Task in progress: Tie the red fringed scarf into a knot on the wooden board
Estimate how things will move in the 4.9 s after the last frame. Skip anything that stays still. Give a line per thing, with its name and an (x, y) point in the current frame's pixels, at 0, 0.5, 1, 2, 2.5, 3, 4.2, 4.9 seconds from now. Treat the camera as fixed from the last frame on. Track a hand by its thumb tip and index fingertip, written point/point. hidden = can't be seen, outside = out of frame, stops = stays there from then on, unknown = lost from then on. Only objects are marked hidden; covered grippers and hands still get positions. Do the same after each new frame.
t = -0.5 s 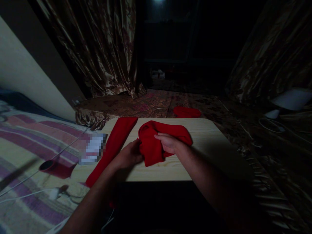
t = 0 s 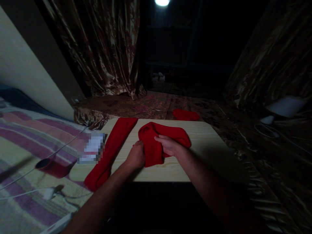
red fringed scarf: (157, 141) (157, 142) (155, 140) (155, 140) (152, 142) (156, 143) (163, 145) (164, 146)
right hand: (152, 137)/(151, 136) (153, 140)/(151, 139) (151, 144)/(149, 142) (157, 139)/(155, 136) (151, 155)/(152, 153) (157, 157)/(157, 157) (183, 132)/(178, 125) (179, 143)/(174, 144)

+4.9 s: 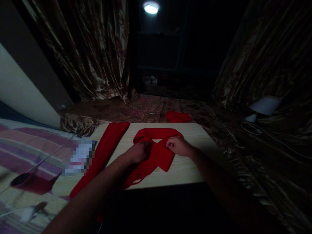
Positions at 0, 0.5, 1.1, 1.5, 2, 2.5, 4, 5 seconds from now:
left hand: (150, 148)/(153, 143) (149, 149)/(152, 144) (150, 150)/(153, 144) (149, 150)/(152, 144) (152, 152)/(152, 143) (151, 147)/(152, 141) (151, 142)/(153, 140) (173, 154)/(173, 151)
right hand: (171, 146)/(166, 147) (169, 149)/(164, 153) (160, 167)/(157, 164) (153, 165)/(155, 167) (160, 176)/(159, 174) (178, 135)/(175, 127) (182, 135)/(183, 128) (176, 146)/(175, 147)

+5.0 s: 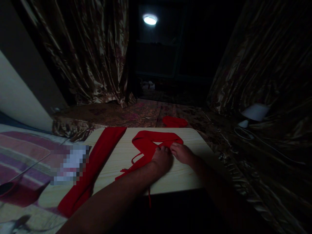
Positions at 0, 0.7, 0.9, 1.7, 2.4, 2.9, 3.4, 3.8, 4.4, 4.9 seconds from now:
left hand: (170, 159)/(169, 156) (168, 162)/(171, 156) (165, 166)/(168, 160) (163, 162)/(165, 157) unknown
right hand: (173, 151)/(172, 152) (171, 154)/(166, 153) (171, 153)/(167, 154) (174, 149)/(171, 150) (167, 151)/(163, 153) (162, 149)/(156, 149) (158, 150)/(154, 149) (158, 151)/(153, 149) (168, 143)/(169, 140) (169, 148)/(171, 141)

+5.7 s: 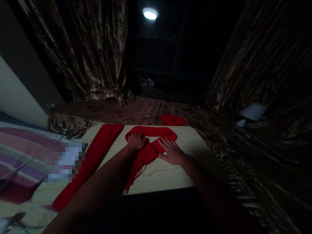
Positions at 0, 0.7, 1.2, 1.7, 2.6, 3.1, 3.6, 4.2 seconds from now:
left hand: (146, 138)/(142, 138) (146, 143)/(151, 139) (140, 164)/(139, 162) (137, 159)/(136, 162) (141, 171)/(148, 165) (143, 176)/(148, 167) (141, 153)/(144, 150) (138, 140)/(136, 138)
right hand: (159, 156)/(158, 140) (152, 154)/(150, 146) (149, 153)/(152, 152) (151, 147)/(153, 147) (153, 153)/(150, 145) (153, 151)/(153, 146) (146, 156)/(144, 147) unknown

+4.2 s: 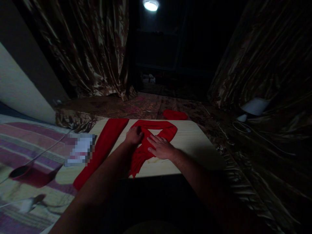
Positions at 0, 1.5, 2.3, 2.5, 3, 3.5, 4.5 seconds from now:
left hand: (142, 133)/(140, 131) (146, 135)/(143, 128) (147, 135)/(143, 128) (147, 135)/(143, 128) (136, 141)/(136, 142) (139, 157)/(140, 147) (133, 164)/(126, 167)

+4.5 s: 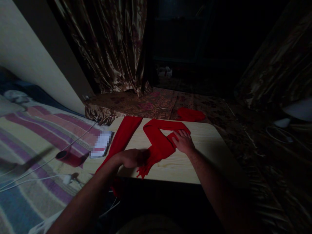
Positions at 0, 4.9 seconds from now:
red fringed scarf: (160, 141) (187, 118)
right hand: (173, 138)/(174, 131) (200, 113)/(201, 112)

